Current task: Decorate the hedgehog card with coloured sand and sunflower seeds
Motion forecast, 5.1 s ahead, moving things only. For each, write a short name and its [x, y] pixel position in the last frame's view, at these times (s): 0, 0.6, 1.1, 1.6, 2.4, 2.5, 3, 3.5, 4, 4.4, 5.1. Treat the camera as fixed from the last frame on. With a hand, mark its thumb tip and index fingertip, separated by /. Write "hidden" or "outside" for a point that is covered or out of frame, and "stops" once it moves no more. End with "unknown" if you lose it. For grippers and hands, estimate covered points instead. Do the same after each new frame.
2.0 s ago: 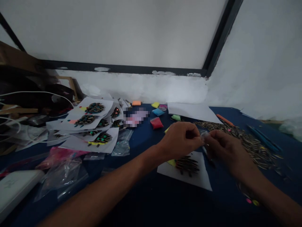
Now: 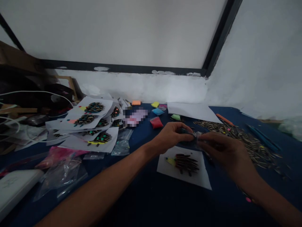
small clear zip bag: [195, 139] [195, 139] [189, 138] [182, 150] [178, 145] [178, 145] [182, 152] [179, 148] [183, 156] [181, 153] [177, 152]
left hand: [195, 138]/[193, 134] [197, 138]/[193, 135] [184, 134]/[194, 132] [210, 139]/[208, 144] [203, 135]/[200, 136] [203, 131]/[195, 139] [211, 135]/[201, 149] [210, 134]/[198, 140] [210, 129]/[204, 154] [209, 129]/[203, 150] [212, 140]/[200, 145]
right hand: [197, 142]/[196, 141] [200, 142]/[197, 145] [216, 131]/[213, 132] [201, 138]/[199, 135] [209, 133]/[204, 132] [207, 133]/[204, 132] [198, 141]/[198, 133] [198, 141]/[199, 132] [196, 142]/[199, 132] [198, 140]/[202, 129] [198, 143]/[201, 135]

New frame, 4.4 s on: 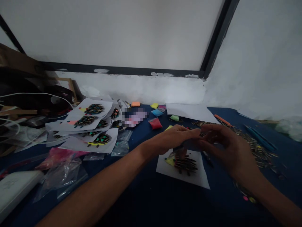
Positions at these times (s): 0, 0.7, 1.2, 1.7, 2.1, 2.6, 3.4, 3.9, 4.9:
small clear zip bag: [180, 153] [176, 153] [174, 153] [174, 153] hidden hidden hidden hidden [166, 152]
left hand: [206, 130]/[201, 150] [209, 140]/[198, 145] [207, 141]/[200, 146] [203, 138]/[200, 147] [178, 143]/[179, 144] [171, 147]/[172, 147] [171, 146]/[172, 146] [171, 144]/[171, 144] [199, 143]/[191, 149]
right hand: [196, 140]/[200, 130] [196, 143]/[199, 135] [196, 144]/[201, 138] [200, 141]/[197, 140] [197, 140]/[199, 142] [193, 151]/[190, 154] [196, 142]/[197, 145] [200, 139]/[196, 140] [190, 145]/[190, 146]

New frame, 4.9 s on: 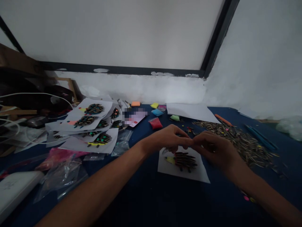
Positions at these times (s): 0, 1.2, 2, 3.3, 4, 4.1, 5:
small clear zip bag: [167, 152] [186, 142] [191, 138] [178, 129] [169, 126] stops
left hand: [200, 143]/[191, 149] [193, 132]/[197, 132] [189, 142]/[191, 137] [168, 127]/[172, 122] [195, 137]/[193, 145] [204, 141]/[197, 150] [206, 137]/[207, 154]
right hand: [191, 145]/[191, 146] [188, 146]/[187, 145] [196, 135]/[201, 148] [198, 138]/[195, 136] [195, 144]/[195, 143] [195, 144]/[197, 144] [194, 144]/[196, 134]

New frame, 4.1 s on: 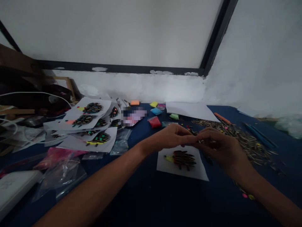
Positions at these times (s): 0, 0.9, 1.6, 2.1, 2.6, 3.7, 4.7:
left hand: [203, 139]/[197, 148] [205, 135]/[206, 152] [205, 130]/[204, 149] [188, 136]/[186, 144] [170, 143]/[176, 145] stops
right hand: [194, 142]/[196, 142] [193, 142]/[195, 132] [192, 142]/[196, 130] [196, 145]/[193, 145] [191, 152]/[189, 157] [187, 154]/[184, 157] [188, 155]/[183, 158]

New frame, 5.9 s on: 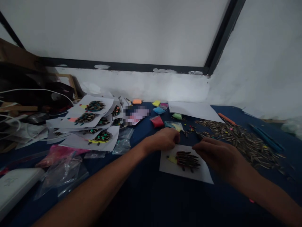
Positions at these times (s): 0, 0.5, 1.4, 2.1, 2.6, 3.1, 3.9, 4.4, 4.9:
white hedgehog card with seeds and yellow face: [186, 162] [186, 162] [187, 160] [191, 158] [195, 149] [154, 123] [91, 98] [89, 105] [89, 105]
left hand: [172, 143]/[178, 145] [171, 144]/[176, 145] [170, 139]/[176, 139] [168, 119]/[171, 121] [153, 130]/[160, 131] [160, 141]/[167, 137] [158, 137]/[164, 135] [143, 109]/[148, 109] [155, 31]/[168, 36]
right hand: [197, 150]/[192, 152] [201, 148]/[193, 146] [200, 146]/[198, 150] [203, 143]/[200, 148] [202, 140]/[199, 143] [164, 116]/[165, 120] [100, 90]/[105, 90] [136, 99]/[136, 99] [98, 216]/[93, 190]

